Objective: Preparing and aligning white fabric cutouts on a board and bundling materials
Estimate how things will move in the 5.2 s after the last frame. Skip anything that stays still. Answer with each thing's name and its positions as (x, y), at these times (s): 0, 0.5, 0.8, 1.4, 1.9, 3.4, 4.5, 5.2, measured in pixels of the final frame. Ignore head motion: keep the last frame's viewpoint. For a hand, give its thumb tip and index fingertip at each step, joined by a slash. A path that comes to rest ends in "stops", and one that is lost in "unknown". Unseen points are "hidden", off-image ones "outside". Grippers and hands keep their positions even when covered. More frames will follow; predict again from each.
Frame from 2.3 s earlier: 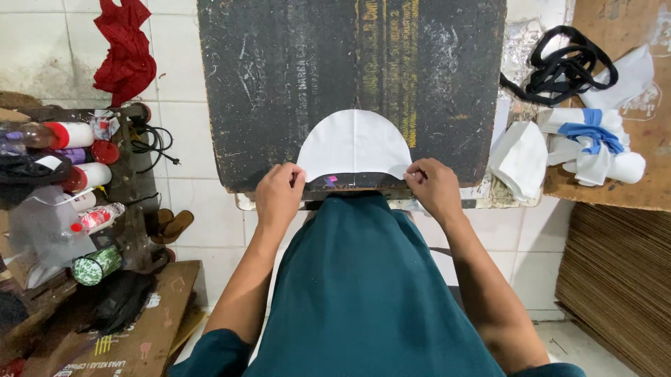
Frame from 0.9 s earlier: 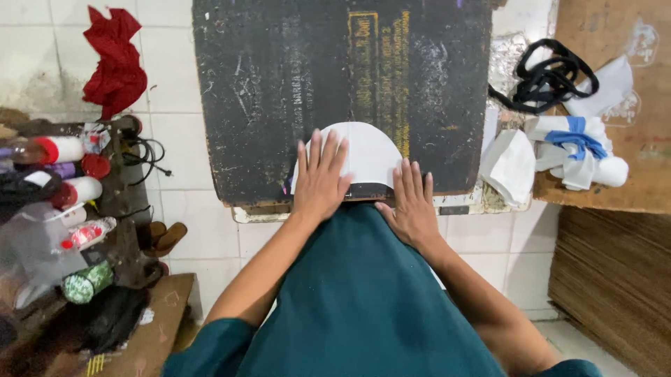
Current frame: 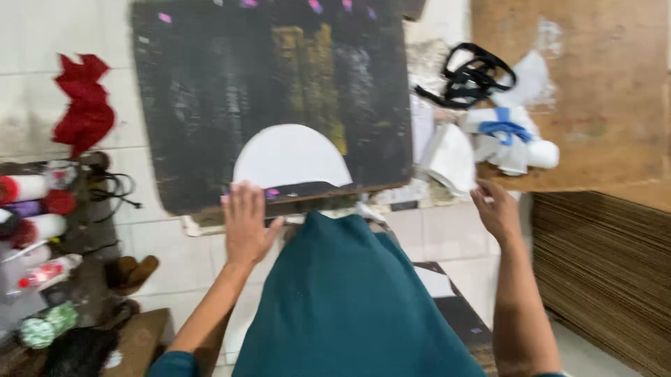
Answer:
white semicircular fabric cutout: hidden (451, 157) (449, 158) (463, 160) (431, 186) (275, 98) (270, 32) (273, 34)
left hand: (283, 218)/(261, 189) (320, 238)/(301, 222) (336, 250)/(326, 238) (382, 238)/(375, 223) (396, 181)/(388, 166) (235, 79)/(235, 55) (214, 39)/(208, 17) (214, 39)/(218, 28)
right hand: (472, 192)/(476, 182) (464, 196)/(468, 184) (461, 188)/(463, 185) (489, 165)/(483, 163) (487, 184)/(482, 186) (298, 76)/(302, 80) (313, 35)/(318, 16) (321, 46)/(319, 39)

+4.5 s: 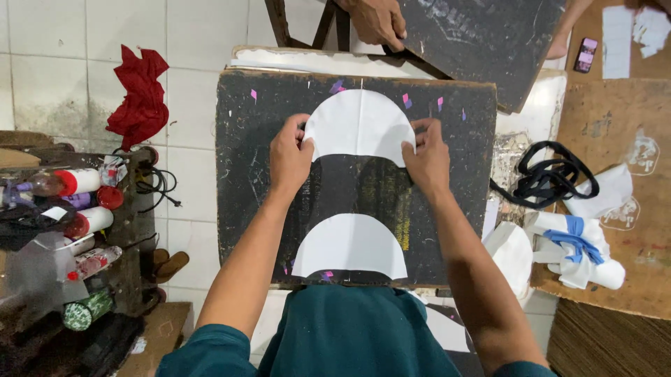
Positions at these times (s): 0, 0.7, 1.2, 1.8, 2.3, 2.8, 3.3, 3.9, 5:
left hand: (309, 143)/(307, 120) (308, 140)/(314, 129) (307, 145)/(310, 139) (304, 151)/(307, 145) (369, 161)/(367, 130) (358, 166)/(339, 129) (376, 127)/(364, 85) (373, 215)/(378, 178) (404, 354)/(402, 340)
right hand: (408, 146)/(417, 128) (410, 149)/(409, 141) (410, 158)/(410, 151) (412, 160)/(412, 155) (369, 164)/(379, 129) (344, 160)/(344, 118) (369, 142)/(388, 107) (400, 224)/(418, 195) (504, 286)/(510, 285)

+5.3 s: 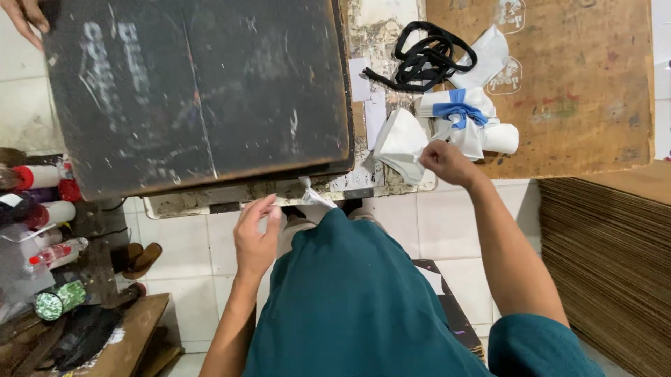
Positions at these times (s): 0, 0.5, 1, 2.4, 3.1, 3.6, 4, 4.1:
white semicircular fabric cutout: (405, 141) (341, 168) (267, 178) (225, 133) (227, 143) stops
left hand: (275, 211)/(274, 197) (348, 189)/(341, 192) (221, 197)/(216, 188) (167, 162)/(170, 157) (171, 174)/(173, 170) (176, 175)/(173, 176) (231, 162)/(228, 129) (215, 145)/(211, 115)
right hand: (422, 161)/(424, 160) (347, 183)/(348, 183) (301, 165)/(307, 155) (272, 158)/(274, 151) (278, 168)/(280, 162) (277, 167)/(278, 162) (241, 192)/(242, 155) (240, 191)/(244, 154)

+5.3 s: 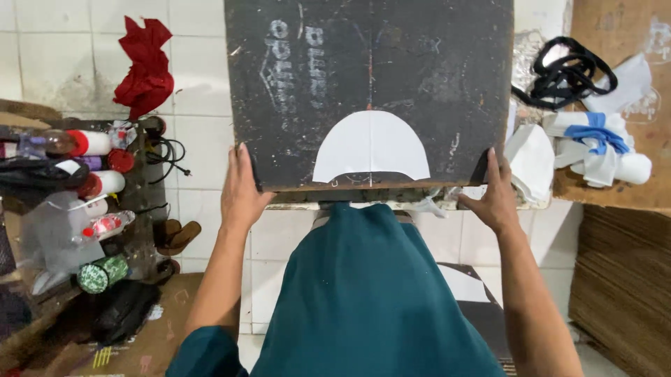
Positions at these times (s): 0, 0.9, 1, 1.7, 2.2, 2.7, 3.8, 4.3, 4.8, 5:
white semicircular fabric cutout: hidden hidden hidden (526, 157) (526, 158) (545, 167) (385, 121) outside (369, 9) (367, 13)
left hand: (275, 190)/(241, 143) (278, 197)/(240, 144) (287, 200)/(239, 143) (396, 145)/(366, 118) (407, 167)/(374, 143) (490, 186)/(477, 168) (321, 121)/(314, 121) outside (318, 29)/(321, 22) (315, 32)/(318, 25)
right hand: (454, 198)/(491, 148) (462, 192)/(486, 150) (470, 195)/(490, 150) (539, 194)/(540, 186) (550, 184)/(549, 180) (554, 169)/(549, 169) (444, 119)/(449, 102) outside (429, 34)/(428, 28) (427, 37)/(426, 35)

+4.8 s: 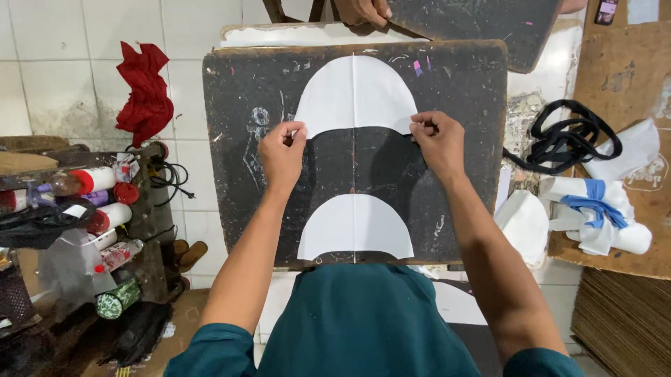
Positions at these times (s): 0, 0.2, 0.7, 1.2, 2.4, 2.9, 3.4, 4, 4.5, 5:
left hand: (300, 132)/(302, 125) (297, 135)/(300, 127) (298, 133)/(301, 129) (334, 131)/(328, 112) (330, 173)/(302, 134) (328, 170)/(302, 134) (327, 176)/(308, 143) (277, 230)/(259, 206) (303, 290)/(306, 293) (361, 318)/(357, 316)
right hand: (415, 128)/(415, 121) (414, 130)/(413, 126) (413, 132)/(414, 127) (383, 137)/(384, 120) (320, 147)/(318, 104) (317, 108)/(322, 68) (377, 169)/(394, 131) (452, 232)/(461, 209) (515, 245)/(520, 234) (544, 255)/(540, 248)

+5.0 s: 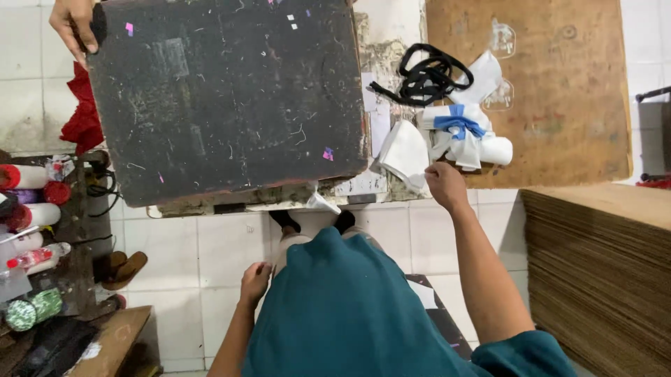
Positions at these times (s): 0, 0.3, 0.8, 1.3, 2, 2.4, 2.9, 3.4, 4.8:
white semicircular fabric cutout: (405, 152) (405, 152) (405, 153) (346, 182) (254, 175) (220, 105) (238, 131) (243, 144) (255, 145)
left hand: (272, 264)/(271, 267) (269, 272)/(265, 273) (279, 253)/(276, 251) (343, 201)/(337, 195) (192, 187)/(195, 183) (129, 104)/(129, 101) (182, 152)/(185, 152) (184, 168)/(185, 164) (230, 200)/(217, 147)
right hand: (425, 173)/(424, 169) (417, 184)/(420, 179) (425, 171)/(427, 175) (344, 192)/(344, 193) (295, 175)/(294, 165) (278, 101)/(276, 96) (282, 143)/(287, 142) (292, 169)/(292, 162) (213, 168)/(206, 134)

